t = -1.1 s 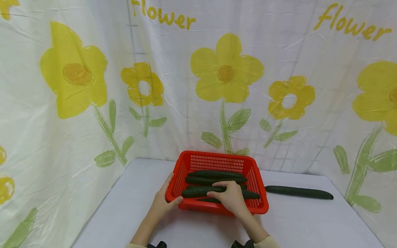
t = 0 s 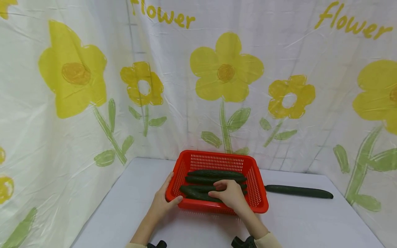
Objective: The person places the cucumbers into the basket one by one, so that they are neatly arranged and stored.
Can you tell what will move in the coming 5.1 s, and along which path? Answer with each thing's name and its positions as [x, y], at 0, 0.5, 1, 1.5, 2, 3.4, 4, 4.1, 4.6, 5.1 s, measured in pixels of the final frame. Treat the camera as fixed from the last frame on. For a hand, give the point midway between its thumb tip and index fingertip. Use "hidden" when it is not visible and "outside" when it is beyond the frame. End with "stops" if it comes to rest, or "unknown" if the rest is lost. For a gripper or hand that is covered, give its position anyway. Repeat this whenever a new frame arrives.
right hand: [207, 190] [208, 188] [212, 186] [218, 187] [232, 181] [277, 170] [287, 176] [287, 178] [290, 185] [289, 187]

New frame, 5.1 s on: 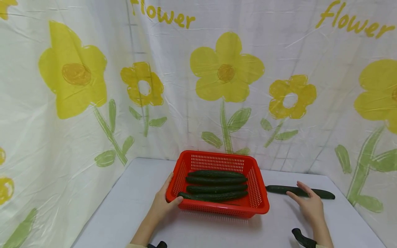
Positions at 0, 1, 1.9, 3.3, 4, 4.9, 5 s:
dark green cucumber: [301, 192] [300, 190] [300, 193] [297, 180] [285, 172] [261, 165] [259, 165]
right hand: [290, 187] [284, 189] [283, 192] [285, 174] [269, 169] [246, 165] [244, 164]

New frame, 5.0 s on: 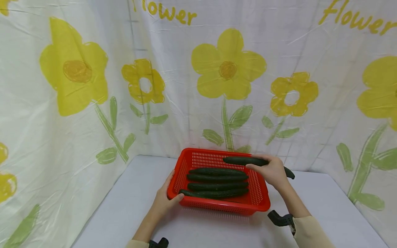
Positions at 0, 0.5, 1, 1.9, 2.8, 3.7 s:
dark green cucumber: [260, 163] [248, 159] [228, 157] [221, 161] [220, 166] [220, 166]
right hand: [245, 161] [234, 158] [214, 156] [206, 160] [209, 155] unknown

